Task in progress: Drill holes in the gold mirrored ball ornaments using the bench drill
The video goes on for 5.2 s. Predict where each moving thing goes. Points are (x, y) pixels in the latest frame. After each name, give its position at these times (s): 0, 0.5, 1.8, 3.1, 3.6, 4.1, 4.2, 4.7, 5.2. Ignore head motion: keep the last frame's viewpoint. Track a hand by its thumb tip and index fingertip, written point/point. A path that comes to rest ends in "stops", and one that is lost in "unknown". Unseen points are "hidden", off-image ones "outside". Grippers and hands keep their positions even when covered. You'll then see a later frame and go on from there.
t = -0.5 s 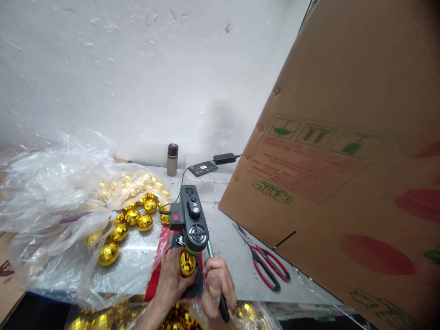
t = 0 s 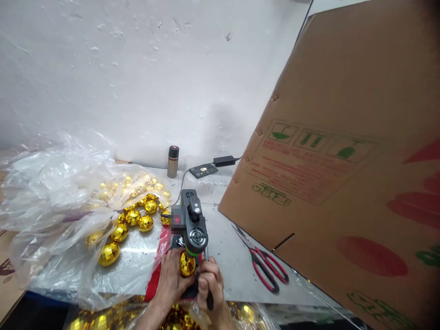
gold mirrored ball ornament: (188, 264) (185, 305) hidden hidden hidden hidden hidden hidden hidden
gold mirrored ball ornament: (146, 223) (146, 223) (188, 265) (188, 263) (188, 263) (188, 264) (187, 267) hidden hidden
gold mirrored ball ornament: (109, 254) (109, 254) (109, 254) (109, 254) (109, 254) (109, 254) (109, 254) (108, 251) (125, 249)
bench drill lever with black grip: (209, 295) (229, 295) (235, 292) (225, 307) (223, 306) (226, 304) (236, 292) (227, 301) (232, 297)
left hand: (189, 268)/(187, 254) (165, 268)/(161, 249) (188, 272)/(187, 250) (191, 272)/(188, 256) (191, 271)/(187, 255) (191, 270)/(187, 254) (191, 276)/(186, 258) (108, 250)/(104, 240) (132, 251)/(123, 238)
right hand: (208, 281)/(199, 285) (216, 259)/(207, 275) (218, 255)/(210, 274) (216, 275)/(205, 287) (215, 276)/(204, 287) (217, 270)/(206, 282) (217, 256)/(210, 271) (213, 263)/(208, 283) (216, 259)/(209, 278)

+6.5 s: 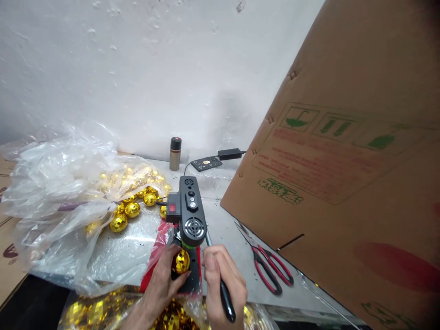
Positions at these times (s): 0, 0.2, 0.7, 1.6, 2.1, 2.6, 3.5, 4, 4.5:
gold mirrored ball ornament: (118, 223) (118, 223) (118, 223) (118, 223) (118, 223) (118, 223) (118, 223) (120, 222) (145, 250)
bench drill lever with black grip: (227, 300) (227, 301) (219, 307) (217, 303) (212, 293) (208, 286) hidden hidden (219, 299)
right hand: (210, 258)/(200, 276) (210, 257)/(201, 274) (210, 270)/(198, 286) (211, 270)/(198, 287) unknown

